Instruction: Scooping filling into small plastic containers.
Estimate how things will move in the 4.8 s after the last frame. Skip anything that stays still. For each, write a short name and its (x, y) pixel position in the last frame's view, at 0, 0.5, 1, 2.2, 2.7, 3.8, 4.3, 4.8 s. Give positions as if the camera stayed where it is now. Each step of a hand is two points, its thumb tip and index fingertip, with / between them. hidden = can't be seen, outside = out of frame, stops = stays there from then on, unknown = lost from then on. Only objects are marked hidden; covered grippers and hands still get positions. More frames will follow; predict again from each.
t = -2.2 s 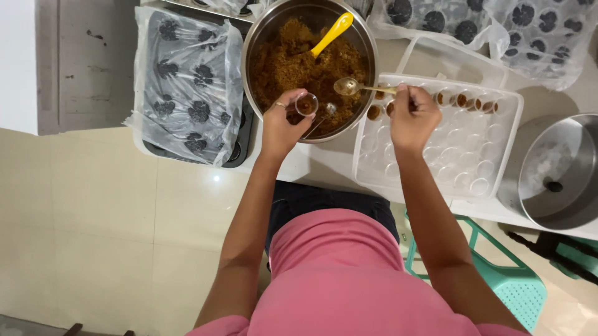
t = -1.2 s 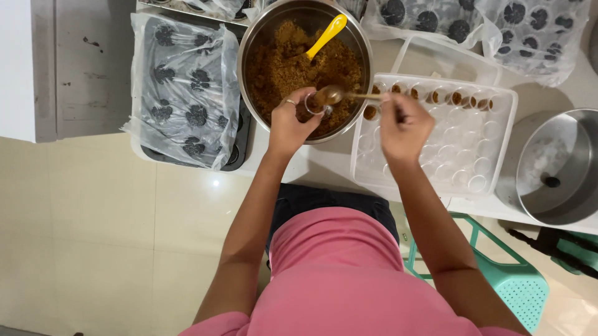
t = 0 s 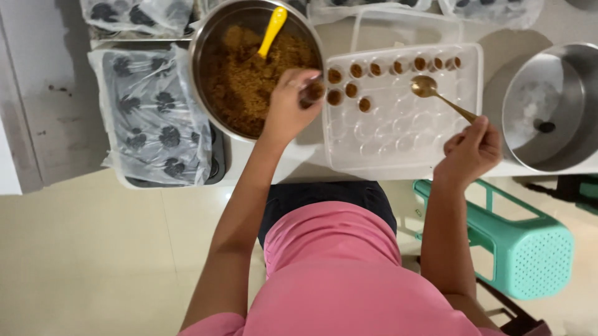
gold metal spoon: (447, 102) (480, 141) (486, 136) (489, 140) (369, 98) (308, 99) (292, 107) (292, 89)
small clear plastic cup: (312, 92) (376, 82) (373, 86) hidden (361, 95) stops
small clear plastic cup: hidden hidden hidden (398, 77) (281, 112) (267, 121) (268, 119) (250, 110)
left hand: (319, 99)/(314, 70) (370, 95)/(384, 75) (369, 102)/(379, 77) (403, 81)/(400, 80) (292, 121)/(282, 99) (275, 129)/(262, 108) (278, 128)/(267, 108) (257, 116)/(245, 97)
right hand: (482, 117)/(469, 130) (512, 163)/(497, 170) (519, 157)/(505, 165) (522, 160)/(509, 167) (408, 101)/(402, 108) (339, 91)/(337, 100) (312, 113)/(317, 113) (297, 88)/(302, 89)

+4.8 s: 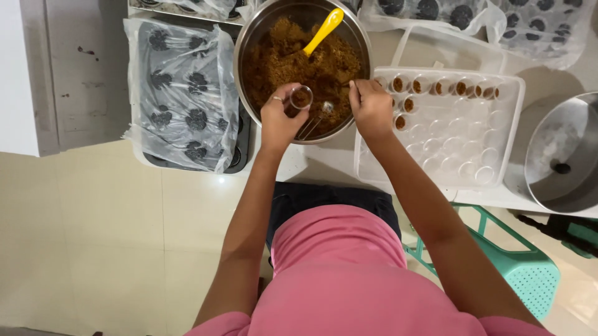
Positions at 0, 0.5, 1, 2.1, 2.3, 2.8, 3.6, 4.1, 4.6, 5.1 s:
gold metal spoon: (346, 85) (357, 79) (329, 88) (346, 83) (355, 82) (341, 103) (350, 110) (447, 174) (521, 189) (538, 189)
small clear plastic cup: (299, 99) (300, 94) (306, 94) (301, 91) (286, 84) (284, 80) (291, 77) (417, 87) (431, 98) (426, 101)
left hand: (306, 107)/(296, 85) (304, 103)/(296, 80) (311, 101)/(300, 79) (309, 101)/(301, 79) (293, 95)/(284, 71) (289, 93)/(284, 64) (289, 94)/(299, 55) (417, 102)/(438, 78) (426, 104)/(448, 90) (421, 101)/(436, 99)
right hand: (351, 84)/(356, 86) (388, 74)/(383, 85) (340, 89)/(342, 88) (381, 77)/(377, 90) (388, 76)/(382, 88) (344, 108)/(348, 106) (370, 120)/(365, 128) (472, 199)/(468, 202) (543, 220)/(533, 224) (557, 217)/(551, 223)

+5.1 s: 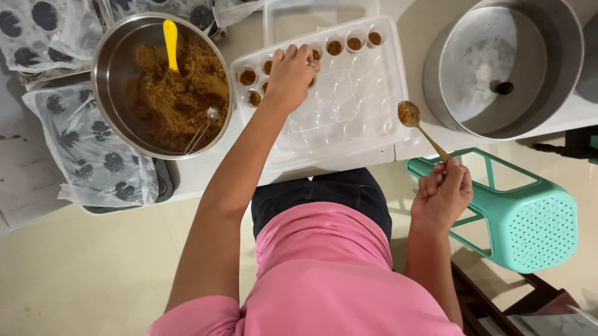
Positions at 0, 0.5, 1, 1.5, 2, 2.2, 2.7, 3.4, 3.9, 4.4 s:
gold metal spoon: (427, 136) (429, 136) (433, 136) (415, 124) (234, 91) (215, 94) (226, 92) (178, 133) (182, 136) (216, 102)
small clear plastic cup: hidden hidden (335, 62) (300, 73) (158, 140) (147, 150) (151, 142) (180, 126) (184, 125) (177, 132)
left hand: (299, 83)/(313, 76) (312, 80)/(332, 61) (334, 59)/(339, 56) (307, 85)/(301, 57) (171, 142)/(152, 137) (163, 151)/(142, 142) (162, 147)/(147, 134) (190, 133)/(180, 117) (193, 133)/(185, 115) (185, 137)/(171, 118)
right hand: (455, 161)/(449, 170) (460, 160)/(452, 171) (463, 162)/(455, 171) (448, 145)/(442, 154) (256, 85)/(264, 95) (221, 90)/(230, 94) (244, 84)/(247, 95) (190, 136)/(189, 134) (204, 146)/(189, 140) (220, 98)/(224, 98)

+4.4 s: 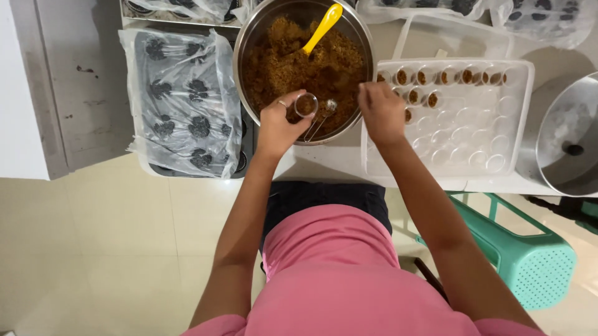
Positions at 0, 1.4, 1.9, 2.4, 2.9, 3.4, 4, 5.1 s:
gold metal spoon: (355, 90) (345, 103) (353, 80) (354, 76) (373, 75) (337, 79) hidden hidden
small clear plastic cup: (304, 106) (311, 107) (286, 101) (287, 99) (280, 92) (322, 105) (414, 79) (427, 87)
left hand: (311, 114)/(303, 91) (316, 117)/(312, 95) (300, 109)/(292, 94) (301, 106)/(294, 92) (294, 103)/(287, 85) (333, 116)/(321, 78) (420, 93)/(435, 64) (432, 81)/(433, 77)
right hand: (361, 87)/(366, 89) (375, 101)/(373, 112) (349, 95)/(354, 94) (354, 82)/(356, 89) (377, 88)/(377, 91) (343, 83)/(347, 87) (396, 163)/(402, 151) (458, 163)/(461, 152)

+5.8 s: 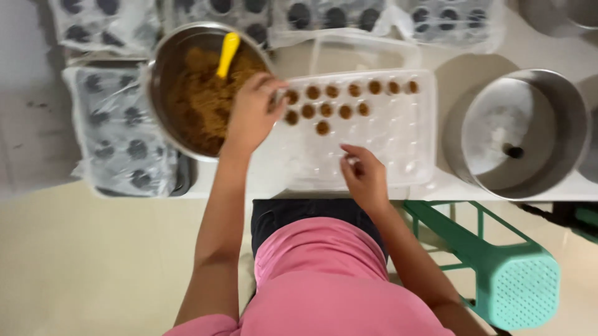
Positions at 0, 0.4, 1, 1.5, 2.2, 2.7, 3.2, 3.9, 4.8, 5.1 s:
gold metal spoon: hidden hidden hidden hidden hidden (234, 93) (235, 99) (236, 96) (245, 88) (238, 104)
small clear plastic cup: hidden hidden hidden hidden (352, 82) (135, 126) (148, 137) (172, 134) (175, 129) (189, 121)
left hand: (285, 100)/(287, 87) (152, 144)/(149, 132) (326, 103)/(337, 95) (401, 101)/(404, 96) (366, 92)/(357, 65) (151, 137)/(122, 121) (160, 144)/(144, 130) (181, 141)/(172, 125) (183, 134)/(173, 120) (196, 129)/(185, 114)
right hand: (345, 159)/(346, 146) (244, 139)/(244, 116) (259, 110)/(264, 102) (251, 117)/(252, 111) (245, 118)/(251, 116) (239, 92)/(248, 98) (245, 95)/(249, 97) (239, 89)/(248, 94) (264, 79)/(267, 91) (267, 94)/(261, 109)

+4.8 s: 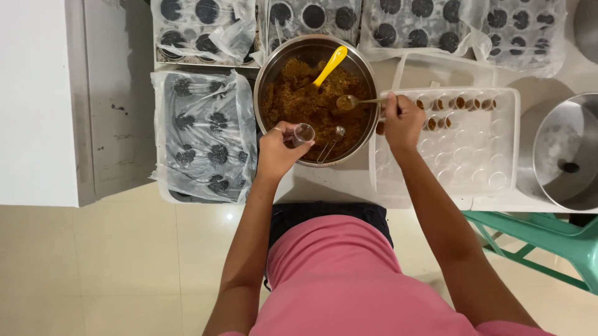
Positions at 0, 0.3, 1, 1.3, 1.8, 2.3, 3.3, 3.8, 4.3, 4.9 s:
gold metal spoon: (365, 102) (361, 115) (353, 113) (351, 114) (349, 130) (353, 122) (354, 118) (345, 129) (354, 128) (360, 118)
small clear plastic cup: (302, 135) (318, 129) (284, 125) (283, 125) (316, 135) (304, 136) (312, 131) (322, 135) (323, 135) (308, 129)
left hand: (310, 141)/(300, 128) (324, 137)/(315, 122) (294, 129)/(279, 115) (294, 129)/(279, 115) (321, 142)/(313, 125) (315, 143)/(306, 126) (317, 137)/(309, 120) (327, 142)/(319, 125) (327, 143)/(319, 126) (316, 137)/(308, 118)
right hand: (390, 94)/(385, 105) (395, 108)/(385, 121) (363, 111)/(370, 121) (369, 107)/(367, 117) (369, 130)/(366, 130) (369, 129)/(374, 133) (384, 111)/(377, 122) (356, 129)/(364, 134) (381, 116)/(377, 132) (398, 107)/(387, 123)

